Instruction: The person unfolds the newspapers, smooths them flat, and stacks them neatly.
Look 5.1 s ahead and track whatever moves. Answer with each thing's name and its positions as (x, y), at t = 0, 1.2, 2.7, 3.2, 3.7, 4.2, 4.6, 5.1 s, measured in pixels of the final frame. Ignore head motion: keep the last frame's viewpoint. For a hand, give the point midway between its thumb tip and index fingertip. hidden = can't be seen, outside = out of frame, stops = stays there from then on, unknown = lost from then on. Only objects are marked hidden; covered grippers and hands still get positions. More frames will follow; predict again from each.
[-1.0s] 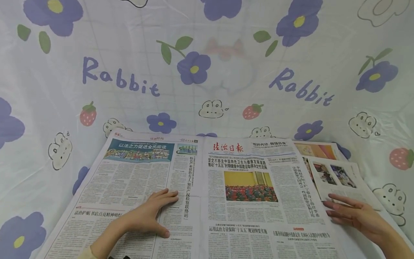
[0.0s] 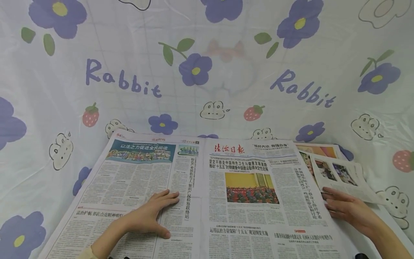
small newspaper with color photos: (340, 177) (337, 172) (342, 181) (336, 184) (304, 188) (282, 189) (265, 192) (242, 197)
right hand: (316, 186) (312, 178) (323, 179) (320, 185) (290, 197) (269, 199) (252, 200) (230, 206)

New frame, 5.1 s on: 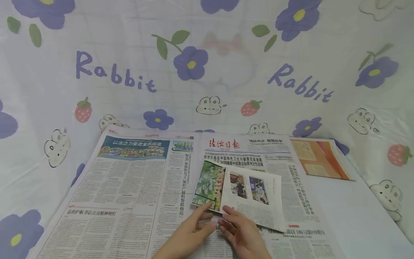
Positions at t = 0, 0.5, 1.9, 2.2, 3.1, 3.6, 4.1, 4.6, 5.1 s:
small newspaper with color photos: (239, 193) (220, 194) (208, 213) (209, 213) (209, 210) (203, 209) (197, 206) (198, 206) (201, 207)
left hand: (217, 204) (197, 195) (183, 190) (186, 192) (185, 190) (205, 204) (217, 211) (216, 210) (206, 201)
right hand: (227, 202) (215, 208) (234, 207) (235, 206) (238, 205) (231, 207) (223, 207) (219, 212) (222, 209)

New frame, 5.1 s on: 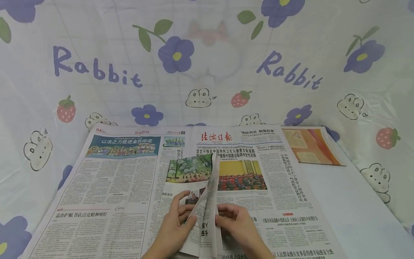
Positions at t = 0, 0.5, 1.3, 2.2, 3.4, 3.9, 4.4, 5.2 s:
small newspaper with color photos: (194, 201) (193, 202) (196, 201) (199, 200) (204, 196) stops
left hand: (199, 196) (207, 203) (203, 207) (205, 206) (158, 194) (154, 194) (153, 193) (161, 203)
right hand: (216, 203) (215, 201) (216, 208) (215, 210) (253, 192) stops

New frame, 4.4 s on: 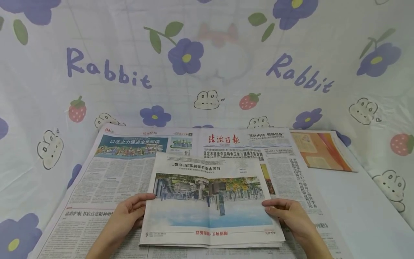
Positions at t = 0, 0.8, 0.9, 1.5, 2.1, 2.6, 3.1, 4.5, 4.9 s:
small newspaper with color photos: (210, 198) (210, 199) (210, 200) (210, 202) (207, 201) (207, 201) (207, 203) (205, 203) (203, 205)
left hand: (160, 194) (168, 204) (168, 205) (165, 200) (163, 196) (163, 196) (162, 196) (159, 191) (156, 188)
right hand: (261, 198) (261, 197) (261, 197) (265, 192) (268, 190) (264, 191) (264, 195) stops

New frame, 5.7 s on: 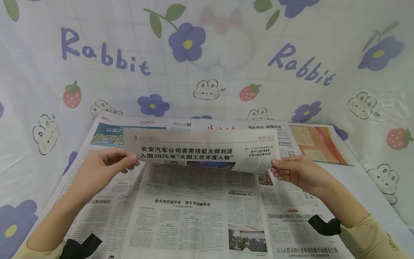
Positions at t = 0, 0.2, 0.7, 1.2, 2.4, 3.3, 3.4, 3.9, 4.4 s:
small newspaper with color photos: (201, 191) (200, 185) (204, 175) (204, 173) (206, 186) stops
left hand: (147, 157) (148, 148) (163, 153) (166, 154) (164, 165) (165, 164) (165, 164) (164, 161) (202, 173)
right hand: (269, 162) (269, 152) (264, 140) (253, 158) (253, 163) (253, 163) (253, 163) (258, 178) (265, 183)

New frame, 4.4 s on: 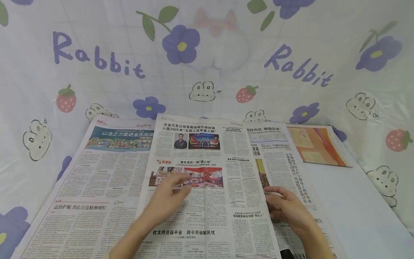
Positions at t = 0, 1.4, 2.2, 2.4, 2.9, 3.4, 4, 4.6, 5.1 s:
small newspaper with color photos: (202, 190) (197, 191) (196, 191) (196, 191) (197, 191) (198, 192) (205, 190) (214, 193) (216, 194)
left hand: (197, 176) (250, 198) (252, 195) (249, 194) (243, 198) (243, 198) (240, 189) (205, 180) (175, 179)
right hand: (262, 186) (247, 194) (248, 199) (246, 199) (248, 198) (250, 199) (258, 197) (265, 196) (271, 195)

